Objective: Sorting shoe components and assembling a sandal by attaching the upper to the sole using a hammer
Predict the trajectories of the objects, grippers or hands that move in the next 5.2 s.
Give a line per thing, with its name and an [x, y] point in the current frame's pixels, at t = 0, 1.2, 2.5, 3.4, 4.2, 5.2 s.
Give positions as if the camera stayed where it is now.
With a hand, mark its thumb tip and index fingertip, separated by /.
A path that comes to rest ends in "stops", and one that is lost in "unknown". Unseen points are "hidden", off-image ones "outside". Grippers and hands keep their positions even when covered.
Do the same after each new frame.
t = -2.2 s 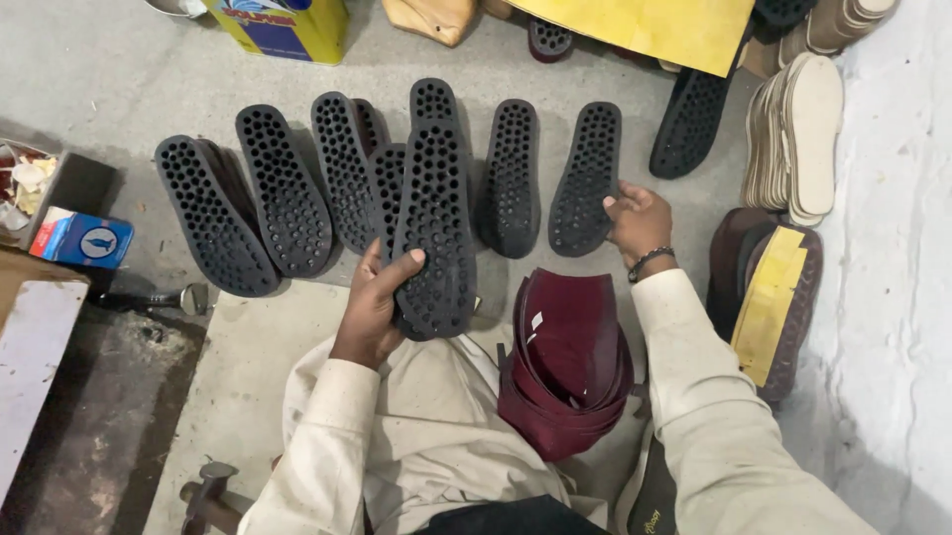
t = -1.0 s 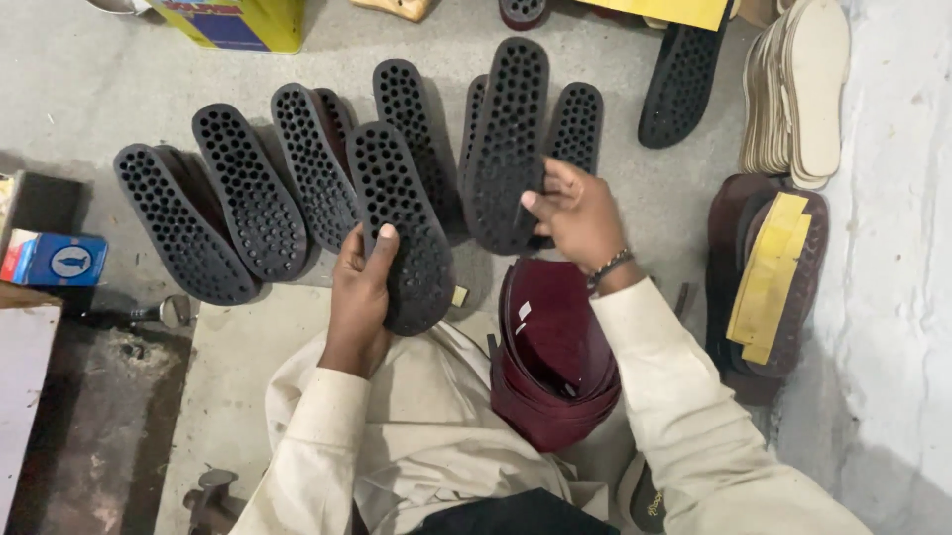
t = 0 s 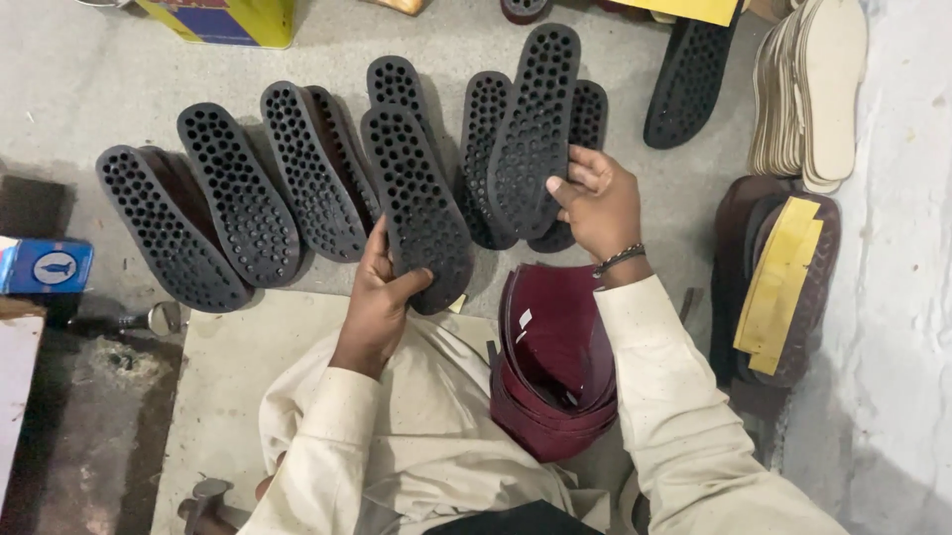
black perforated sole: [416, 205] [435, 189] [416, 162] stops
black perforated sole: [534, 131] [498, 155] stops
black perforated sole: [583, 131] [583, 131] [574, 162] [574, 152] stops
left hand: [429, 269]/[396, 207] [422, 288]/[407, 209] [445, 267]/[447, 222] [447, 317]/[442, 283] [386, 460]/[385, 446] outside
right hand: [551, 184]/[569, 151] [476, 226]/[482, 194] [594, 206]/[610, 186] [440, 337]/[419, 324] [394, 483]/[387, 460] outside

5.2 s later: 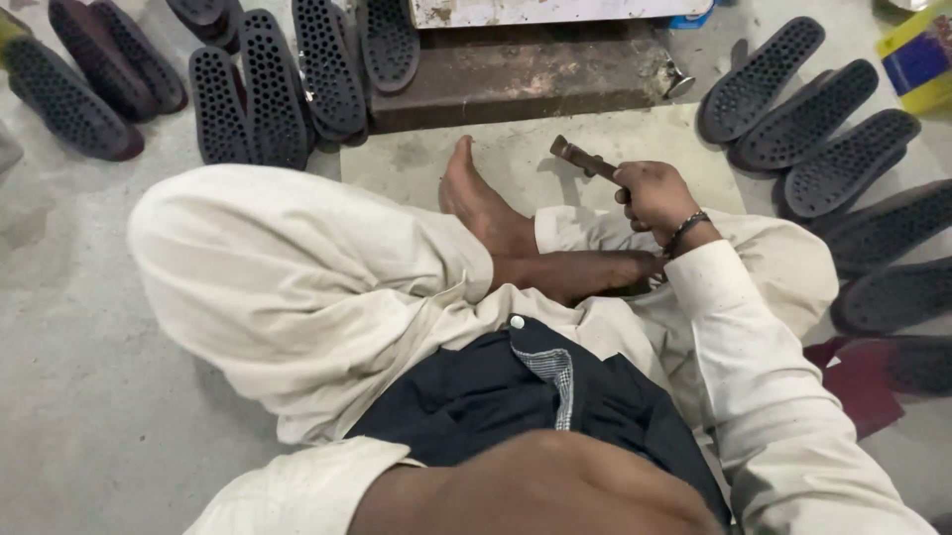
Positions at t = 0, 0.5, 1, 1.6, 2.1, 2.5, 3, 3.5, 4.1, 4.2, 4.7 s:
wooden-handled hammer: [595, 165] [630, 175] [647, 198] [633, 218] [642, 208] stops
stack of maroon uppers: hidden hidden [217, 321] [217, 321] [217, 321] [217, 321] [235, 320] [242, 393] [226, 433] stops
left hand: [639, 471]/[640, 455] [556, 314]/[543, 323] [572, 173]/[555, 50] [505, 251]/[505, 239] [476, 245]/[479, 243] [299, 290]/[296, 276] [283, 368]/[268, 355] [274, 426]/[265, 416] [483, 258]/[485, 247] [511, 276]/[514, 265] [512, 286]/[495, 288]
right hand: [623, 171]/[627, 183] [659, 192]/[649, 188] [645, 229]/[656, 234] [626, 222]/[656, 228] [481, 230]/[482, 222] [298, 280]/[282, 268] [234, 357]/[222, 355] [262, 346]/[251, 343] [501, 227]/[487, 217] [545, 217]/[537, 209] [588, 264]/[589, 256]

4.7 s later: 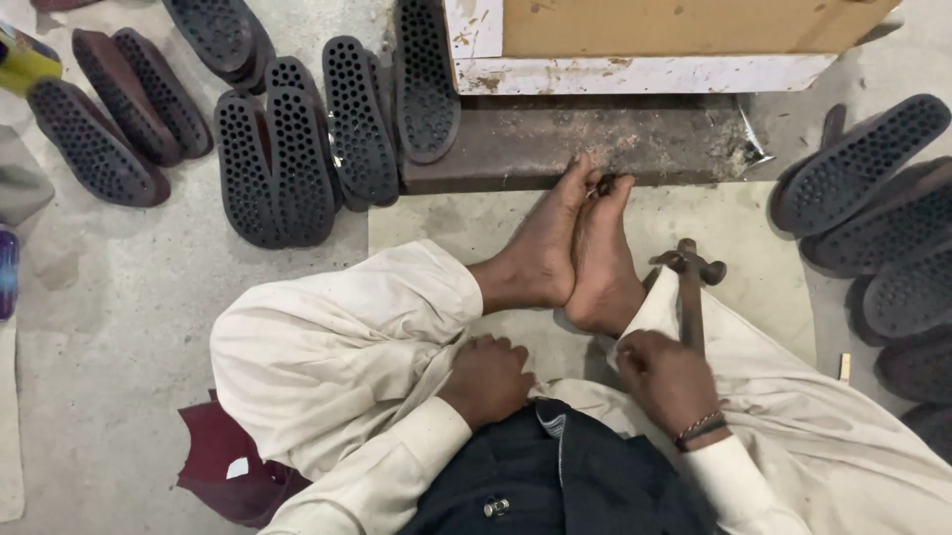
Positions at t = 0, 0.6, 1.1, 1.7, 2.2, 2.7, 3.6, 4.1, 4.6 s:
black sole with maroon edge: [427, 77] [427, 77] [427, 77] [424, 82] [414, 71] [416, 70] [431, 98] stops
tan sliding cabinet door: [684, 27] [684, 27] [684, 27] [684, 27] [684, 27] [684, 27] [684, 27] outside outside
left hand: [533, 378]/[516, 369] [514, 335]/[501, 320] [448, 241]/[441, 231] [434, 156]/[408, 155] [412, 151]/[402, 151] [414, 154]/[403, 157] [588, 197]/[590, 185] [663, 150]/[666, 146] [605, 33]/outside
right hand: [619, 363]/[621, 349] [582, 357]/[575, 342] [563, 308]/[556, 296] [552, 301]/[559, 288] [550, 299]/[559, 288] [553, 301]/[562, 288] [625, 185]/[624, 172] [857, 31]/outside [630, 159]/[653, 119]

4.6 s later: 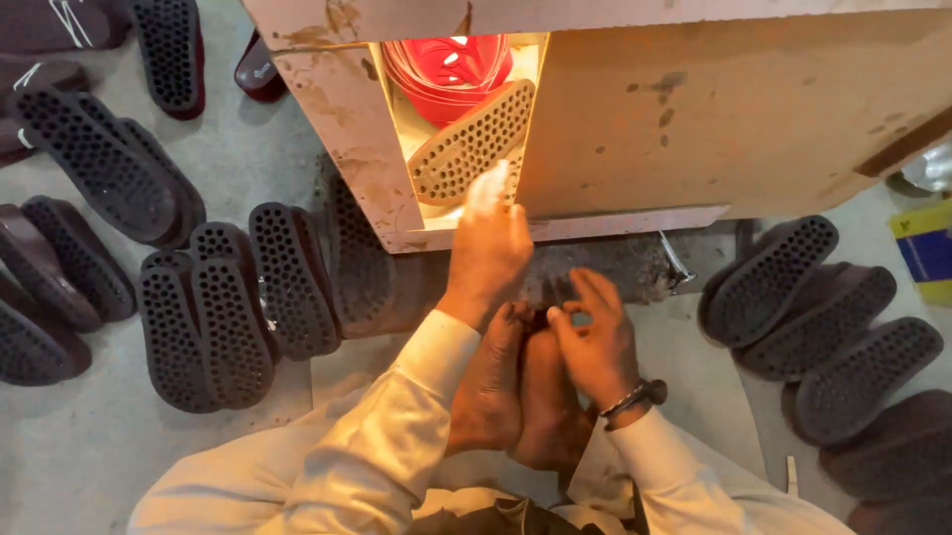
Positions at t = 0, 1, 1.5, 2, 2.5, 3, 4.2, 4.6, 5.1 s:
maroon upper with flower ornaments: hidden hidden hidden [489, 240] [476, 297] [416, 354] [503, 315] [462, 331] [462, 363]
perforated sole with brown edge: [469, 141] [469, 141] [469, 141] [469, 141] [469, 141] [487, 123] [554, 422] [626, 451] [549, 433]
left hand: [516, 211]/[501, 160] [413, 48]/[383, 32] [423, 25]/[390, 28] [515, 286]/[500, 248] [491, 396]/[480, 371] [438, 400]/[421, 367] [526, 353]/[495, 305] [488, 355]/[468, 313] [479, 393]/[467, 331]
right hand: [557, 313]/[575, 271] [507, 336]/[512, 315] [506, 337]/[511, 317] [543, 322]/[524, 331] [499, 260]/[482, 251] [470, 164]/[428, 124] [563, 483]/[569, 405] [625, 452]/[670, 387] [528, 422]/[535, 362]

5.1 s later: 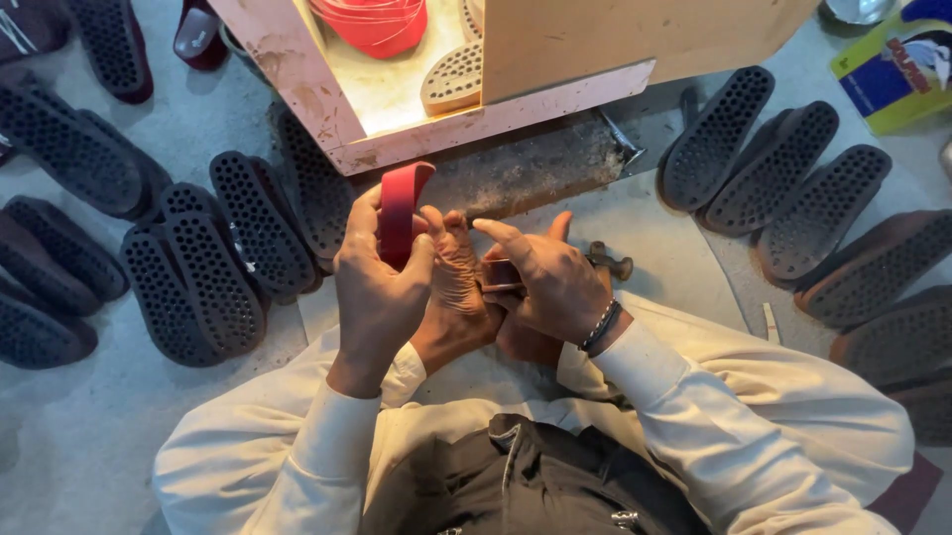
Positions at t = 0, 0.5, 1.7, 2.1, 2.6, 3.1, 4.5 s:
maroon upper with flower ornaments: [402, 211] [445, 205] [487, 264] [484, 267] [483, 271] [489, 268] [496, 283]
perforated sole with brown edge: [503, 275] [508, 271] [498, 283] [495, 285] [494, 288] [495, 283] [495, 255]
left hand: [423, 237]/[401, 181] [449, 225]/[444, 186] [491, 294]/[498, 244] [501, 293]/[498, 244] [502, 290]/[493, 251] [504, 286]/[497, 249] [513, 302]/[504, 266]
right hand: [495, 292]/[484, 224] [583, 153]/[593, 107] [517, 250]/[511, 245] [516, 254]/[509, 249] [511, 261]/[504, 252] [513, 256]/[505, 250] [511, 279]/[509, 268]

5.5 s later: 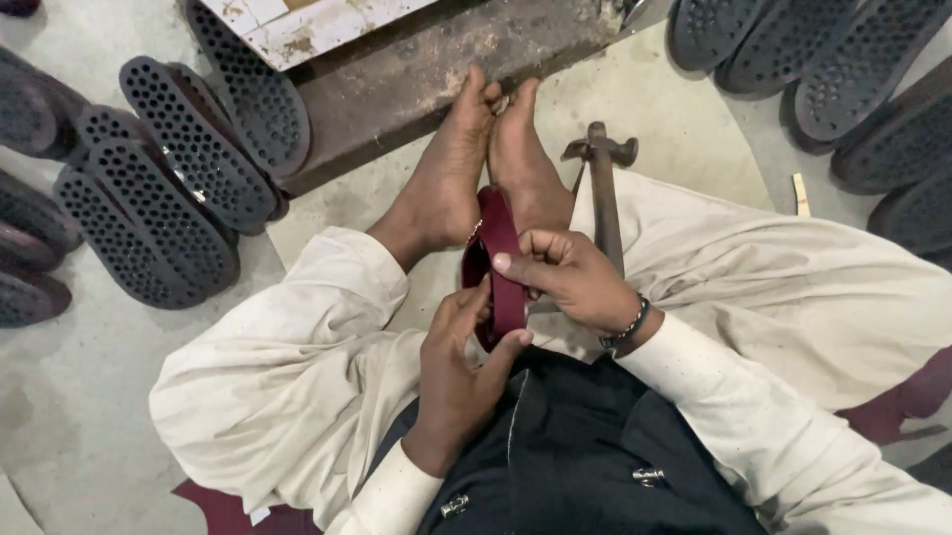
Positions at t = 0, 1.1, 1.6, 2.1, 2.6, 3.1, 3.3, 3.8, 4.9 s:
maroon upper with flower ornaments: [498, 275] [484, 259] [482, 250] [478, 250] [471, 237] [473, 244] [469, 241] [470, 242] [471, 259]
perforated sole with brown edge: [491, 208] hidden [506, 325] [505, 321] [500, 279] [501, 291] [495, 280] [485, 266] [488, 288]
left hand: [525, 335]/[489, 278] [511, 324]/[489, 289] [506, 304]/[488, 272] [499, 271]/[484, 272] [502, 254]/[494, 264] [497, 272]/[490, 290] [483, 260]/[453, 285] [477, 196]/[473, 210] [474, 191]/[476, 220]
right hand: [498, 264]/[506, 273] [485, 268]/[506, 275] [480, 222]/[492, 225] [479, 227]/[489, 226] [493, 243]/[506, 175] [491, 234]/[491, 186] [491, 234]/[493, 188] [488, 242]/[488, 188] [484, 201]/[479, 187]

